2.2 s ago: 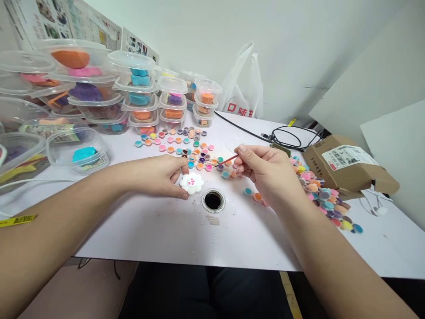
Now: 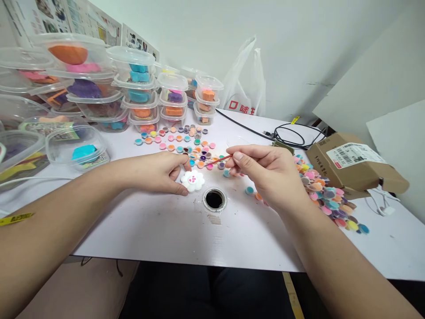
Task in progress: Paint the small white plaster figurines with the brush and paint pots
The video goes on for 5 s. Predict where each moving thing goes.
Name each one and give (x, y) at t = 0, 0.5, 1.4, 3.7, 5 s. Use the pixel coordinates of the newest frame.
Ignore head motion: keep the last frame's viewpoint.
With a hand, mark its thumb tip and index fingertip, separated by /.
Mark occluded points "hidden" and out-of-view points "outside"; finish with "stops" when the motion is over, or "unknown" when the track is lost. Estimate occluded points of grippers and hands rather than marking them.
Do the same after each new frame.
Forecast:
thin red paintbrush: (224, 159) (217, 171) (220, 171) (285, 151) (291, 147)
left hand: (189, 192)/(184, 178) (189, 193)/(184, 178) (189, 193)/(186, 177) (189, 192)/(185, 178) (195, 175)/(183, 175)
right hand: (230, 154)/(225, 153) (221, 157)/(220, 166) (222, 155)/(226, 169) (290, 147)/(287, 149) (299, 136)/(293, 144)

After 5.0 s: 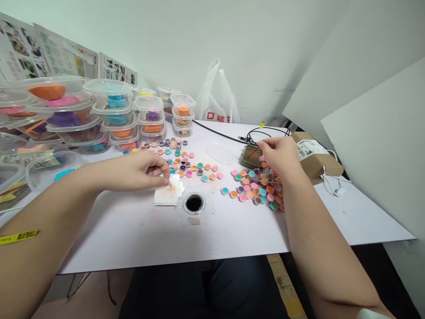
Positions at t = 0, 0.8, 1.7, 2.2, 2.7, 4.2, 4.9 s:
thin red paintbrush: (256, 150) (210, 183) (214, 182) (212, 180) (206, 179) (208, 152) (205, 166)
paint-stained folded white tissue: (168, 192) (208, 195) stops
left hand: (172, 185)/(161, 186) (199, 188)/(197, 188) (197, 195)/(196, 198) (169, 200)/(180, 178) (164, 204)/(175, 181) (144, 160)/(124, 165) (149, 157)/(148, 160)
right hand: (260, 140)/(258, 147) (211, 171)/(213, 181) (212, 168)/(219, 181) (211, 165)/(215, 175) (199, 162)/(209, 171) (209, 137)/(216, 145) (198, 154)/(203, 159)

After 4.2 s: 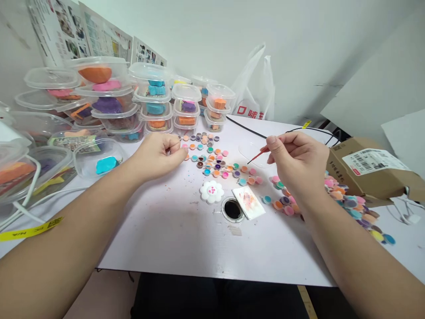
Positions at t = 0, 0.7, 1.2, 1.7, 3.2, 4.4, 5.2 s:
thin red paintbrush: (260, 153) (249, 168) (240, 179) (242, 172) (226, 160) (227, 159) (228, 168)
short paint pot strip, orange and purple: hidden hidden hidden hidden (206, 174) (209, 174) (183, 170)
left hand: (185, 155)/(166, 159) (189, 152)/(186, 155) (187, 152)/(184, 156) (182, 146)/(179, 150) (198, 180)/(199, 177) (198, 177)/(201, 174) (173, 177)/(173, 175)
right hand: (268, 136)/(271, 146) (243, 154)/(247, 160) (231, 167)/(231, 169) (240, 162)/(236, 165) (234, 143)/(239, 148) (238, 139)/(239, 150) (231, 153)/(234, 162)

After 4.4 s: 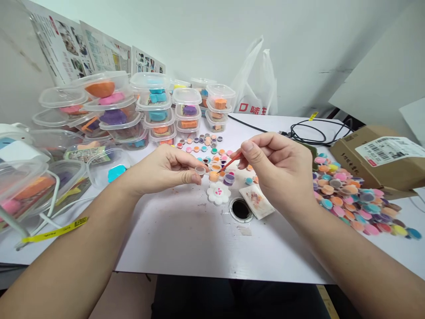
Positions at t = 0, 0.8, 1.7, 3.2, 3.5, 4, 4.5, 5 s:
thin red paintbrush: (230, 161) (232, 169) (227, 177) stops
short paint pot strip, orange and purple: (214, 176) (188, 172) hidden hidden hidden hidden hidden hidden
left hand: (203, 180)/(207, 176) (180, 180)/(180, 178) (195, 190)/(202, 181) (216, 202)/(214, 189) (216, 202)/(214, 189) (215, 202)/(215, 188) (214, 202)/(214, 190) (212, 202)/(212, 194)
right hand: (240, 140)/(242, 151) (235, 154)/(238, 163) (230, 155)/(237, 169) (226, 162)/(233, 173) stops

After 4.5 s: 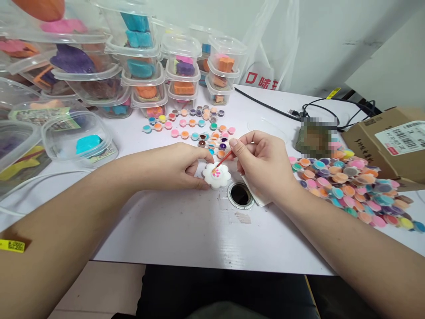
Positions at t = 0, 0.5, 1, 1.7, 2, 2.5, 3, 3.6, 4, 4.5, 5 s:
left hand: (210, 185)/(210, 171) (208, 185)/(207, 175) (210, 186)/(211, 169) (209, 185)/(211, 170) (209, 185)/(210, 170) (209, 189)/(206, 173) (208, 196)/(200, 174) (209, 195)/(205, 176) (209, 195)/(204, 175) (209, 195)/(205, 176) (216, 198)/(193, 184)

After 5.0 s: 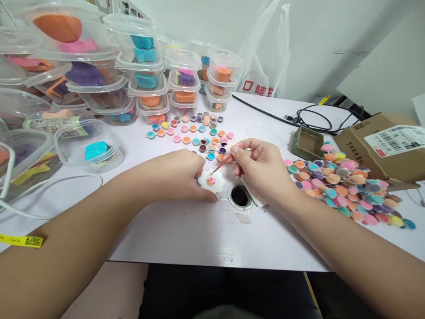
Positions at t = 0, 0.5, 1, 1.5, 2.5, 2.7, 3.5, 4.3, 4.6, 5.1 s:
thin red paintbrush: (223, 163) (218, 166) (221, 164) (219, 164) (215, 166) (216, 165) (221, 156) (216, 152) (215, 150) (217, 153)
short paint pot strip, orange and purple: hidden hidden hidden hidden hidden hidden hidden (190, 156) (199, 160) (188, 153)
left hand: (217, 199)/(195, 186) (217, 197)/(194, 188) (217, 197)/(195, 190) (215, 196)/(193, 185) (207, 194)/(201, 185) (207, 194)/(200, 187) (190, 173)/(182, 166) (185, 166)/(173, 165) (190, 167)/(186, 167) (181, 164)/(173, 162)
right hand: (228, 144)/(232, 153) (220, 148)/(225, 156) (222, 146)/(227, 154) (218, 148)/(224, 155) (216, 151)/(221, 156) (217, 149)/(221, 154) (227, 138)/(231, 145) (224, 141)/(227, 145) (221, 145)/(225, 149) (228, 140)/(233, 147)

